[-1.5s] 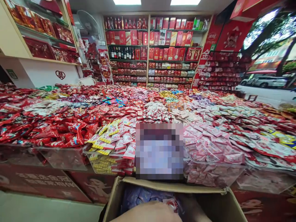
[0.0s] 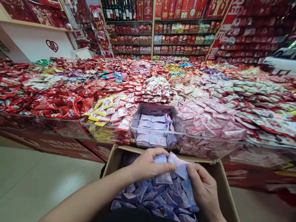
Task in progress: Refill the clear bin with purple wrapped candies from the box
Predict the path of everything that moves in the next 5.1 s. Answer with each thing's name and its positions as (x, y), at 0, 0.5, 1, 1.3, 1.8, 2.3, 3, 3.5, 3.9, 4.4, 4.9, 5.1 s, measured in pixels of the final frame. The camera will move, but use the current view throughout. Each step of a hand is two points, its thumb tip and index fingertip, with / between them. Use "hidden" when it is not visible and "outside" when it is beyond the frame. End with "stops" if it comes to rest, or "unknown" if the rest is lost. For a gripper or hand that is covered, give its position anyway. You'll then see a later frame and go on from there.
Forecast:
handful of purple wrapped candies: (162, 168) (160, 167) (153, 156) (152, 154) (156, 163) (150, 149) (153, 149) (155, 155) (159, 156) (162, 161) stops
purple wrapped candy: (179, 166) (179, 169) (183, 131) (146, 116) (143, 116) stops
purple wrapped candy: hidden hidden hidden hidden hidden hidden (165, 156) (166, 156) (154, 126) (152, 124) stops
left hand: (174, 166)/(170, 159) (176, 174)/(171, 174) (166, 159)/(165, 161) (164, 158)/(164, 156) (165, 169)/(166, 163) (149, 136)/(155, 140) (161, 156)/(157, 144) (168, 167)/(160, 147) (166, 165)/(161, 149) (165, 170)/(162, 153) stops
right hand: (189, 167)/(186, 171) (187, 167)/(183, 164) (182, 129)/(184, 124) (145, 114)/(146, 111) (146, 117)/(148, 115) (156, 155)/(160, 158) (167, 163)/(166, 162) (171, 154)/(170, 157) (156, 128)/(153, 125) (156, 128)/(153, 126) (157, 129)/(153, 123) (158, 128)/(153, 122)

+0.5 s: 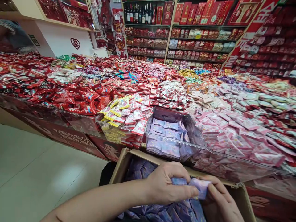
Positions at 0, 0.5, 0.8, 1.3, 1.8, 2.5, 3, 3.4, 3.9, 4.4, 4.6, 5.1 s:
handful of purple wrapped candies: (179, 183) (171, 168) (169, 164) (172, 175) (166, 158) (169, 158) (172, 166) (175, 167) (178, 173) stops
purple wrapped candy: (200, 188) (213, 147) (161, 121) (156, 119) (158, 120) stops
purple wrapped candy: hidden hidden hidden hidden hidden (183, 170) (186, 170) (168, 132) (165, 129) (167, 127) (167, 128) (163, 129)
left hand: (200, 196)/(193, 193) (188, 175)/(185, 176) (183, 172)/(182, 169) (184, 185)/(183, 178) (166, 144)/(171, 149) (180, 169)/(174, 154) (190, 185)/(177, 158) (184, 180)/(177, 160) (182, 185)/(178, 165) stops
right hand: (209, 187)/(203, 182) (211, 143)/(211, 137) (159, 118)/(161, 115) (159, 121)/(161, 119) (174, 167)/(178, 171) (185, 177)/(183, 176) (192, 168)/(189, 171) (171, 134)/(167, 130) (168, 134)/(165, 131) (170, 135)/(166, 128) (171, 134)/(166, 128) (168, 134)/(160, 130)

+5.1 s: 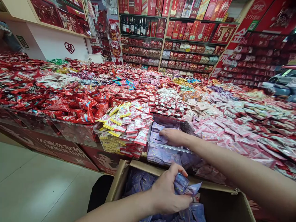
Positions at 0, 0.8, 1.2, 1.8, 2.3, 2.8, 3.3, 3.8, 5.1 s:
handful of purple wrapped candies: (185, 186) (184, 182) (180, 175) (188, 191) (187, 191) (188, 200) (188, 204) (189, 194) (188, 185)
purple wrapped candy: hidden hidden (191, 178) (201, 207) (172, 163) (157, 139) (156, 140) hidden hidden
left hand: (190, 199)/(185, 177) (192, 199)/(185, 175) (194, 190)/(182, 167) (202, 204)/(194, 180) (204, 209)/(194, 182) (196, 218)/(195, 191) (196, 221)/(197, 200) (200, 209)/(195, 193) (194, 192)/(192, 171)
right hand: (169, 141)/(160, 137) (168, 140)/(164, 132) (192, 169)/(189, 166) (205, 200)/(201, 199) unknown

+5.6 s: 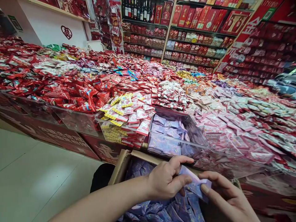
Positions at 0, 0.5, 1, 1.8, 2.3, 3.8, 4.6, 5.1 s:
purple wrapped candy: (202, 188) (164, 127) (157, 129) hidden hidden hidden hidden hidden
left hand: (191, 179)/(191, 162) (188, 186)/(196, 178) (188, 189)/(196, 185) (185, 190)/(192, 187) (185, 190)/(191, 188) (184, 191)/(190, 191) stops
right hand: (206, 187)/(202, 176) (168, 127)/(165, 124) (158, 135)/(158, 132) (170, 137)/(168, 128) (173, 133)/(169, 130) (180, 128)/(176, 126) (170, 126)/(168, 122) (170, 128)/(170, 123)

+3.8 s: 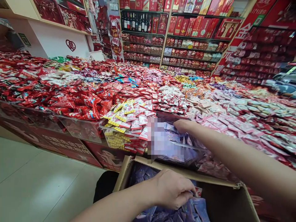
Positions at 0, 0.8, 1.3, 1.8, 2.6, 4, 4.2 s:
right hand: (182, 132)/(178, 130) (172, 130)/(169, 126) (173, 132)/(172, 127) (169, 132)/(170, 127) (168, 132)/(168, 126) (192, 216)/(183, 189) (190, 219)/(177, 192)

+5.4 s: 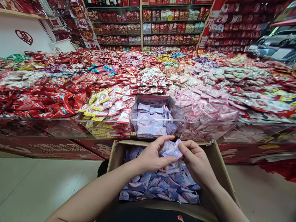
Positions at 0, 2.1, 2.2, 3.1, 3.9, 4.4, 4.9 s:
handful of purple wrapped candies: (171, 150) (167, 163) (168, 164) (167, 157) (163, 155) (149, 133) (153, 135)
purple wrapped candy: hidden (180, 145) (180, 143) (153, 104) (156, 108) stops
purple wrapped candy: hidden hidden hidden hidden hidden (159, 141) (164, 143)
left hand: (176, 160)/(174, 137) (172, 181)/(181, 148) (172, 181)/(180, 146) (168, 169)/(176, 143) (165, 162)/(173, 144) (157, 136)/(144, 120) (161, 139)/(154, 127)

